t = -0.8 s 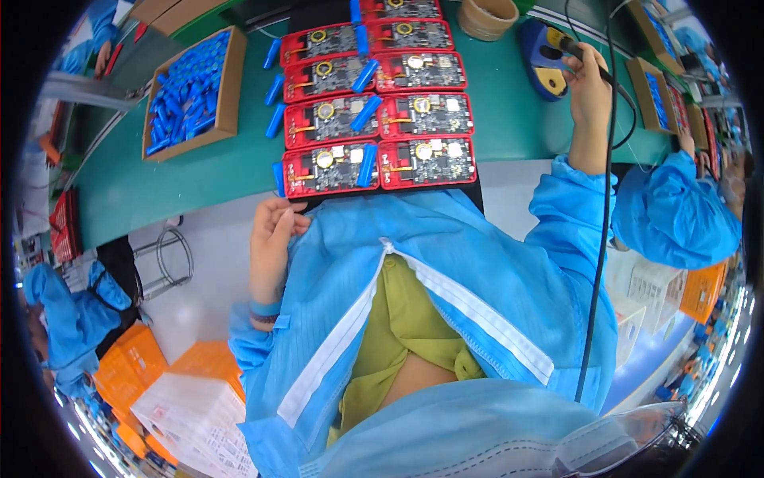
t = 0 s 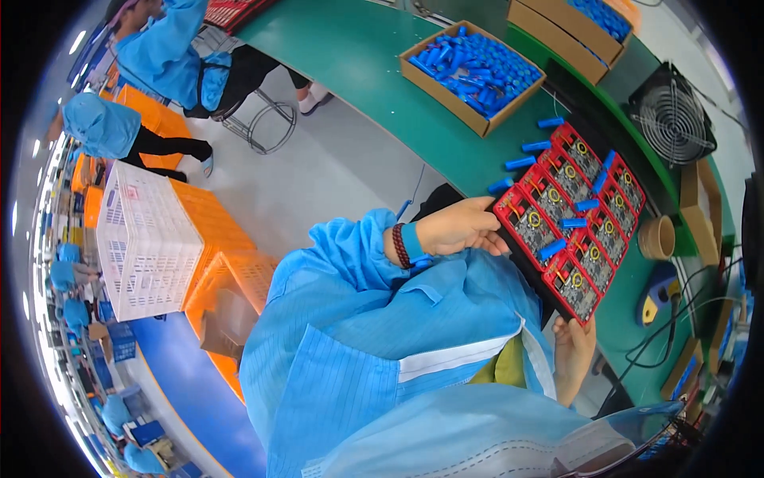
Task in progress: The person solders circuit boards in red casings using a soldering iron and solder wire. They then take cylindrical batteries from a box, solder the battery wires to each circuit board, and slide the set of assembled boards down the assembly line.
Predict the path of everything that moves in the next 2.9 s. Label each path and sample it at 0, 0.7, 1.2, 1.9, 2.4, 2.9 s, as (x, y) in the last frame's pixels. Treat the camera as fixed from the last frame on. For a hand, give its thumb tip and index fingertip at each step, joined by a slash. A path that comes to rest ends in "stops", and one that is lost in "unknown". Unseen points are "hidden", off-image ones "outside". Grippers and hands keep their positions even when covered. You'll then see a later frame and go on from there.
black tray of red circuit board casings: (574, 221) (592, 196) (598, 146) (619, 161) (597, 159) (597, 159)
left hand: (505, 220)/(519, 214) (512, 189)/(518, 167) (521, 213)/(526, 215) (528, 218)/(530, 219) (527, 199)/(530, 206) (527, 194)/(529, 200)
right hand: (577, 318)/(583, 296) (585, 275)/(594, 262) (583, 156)/(585, 148) (595, 124)/(602, 116) (543, 119)/(549, 103) (546, 159)/(544, 147)

